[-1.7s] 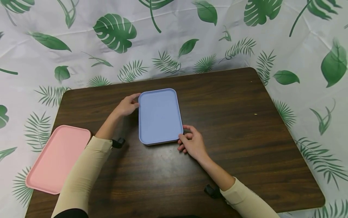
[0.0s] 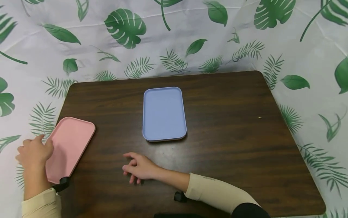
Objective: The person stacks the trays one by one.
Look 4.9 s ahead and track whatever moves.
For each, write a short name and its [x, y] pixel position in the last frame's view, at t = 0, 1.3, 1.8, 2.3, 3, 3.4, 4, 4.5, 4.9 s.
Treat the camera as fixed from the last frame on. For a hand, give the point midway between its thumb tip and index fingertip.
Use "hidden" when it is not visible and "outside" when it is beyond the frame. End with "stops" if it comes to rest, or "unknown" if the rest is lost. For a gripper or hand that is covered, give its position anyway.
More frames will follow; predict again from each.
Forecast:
pink plastic tray: [67, 150] [72, 151] [75, 154] [82, 149] [90, 133] [112, 122] [149, 112] [162, 111] [164, 111]
left hand: [46, 137] [47, 157] [53, 161] [62, 160] [70, 145] [91, 133] [130, 122] [143, 119] [145, 119]
right hand: [124, 162] [92, 165] [96, 165] [104, 157] [117, 141] [137, 131] [172, 120] [185, 120] [186, 120]

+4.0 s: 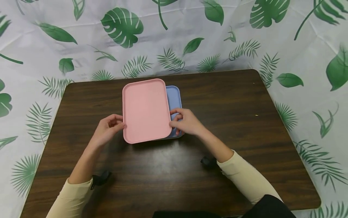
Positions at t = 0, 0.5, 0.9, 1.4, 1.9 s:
pink plastic tray: [147, 111] [160, 109] stops
left hand: [128, 122] [142, 118] stops
right hand: [170, 119] [183, 119] stops

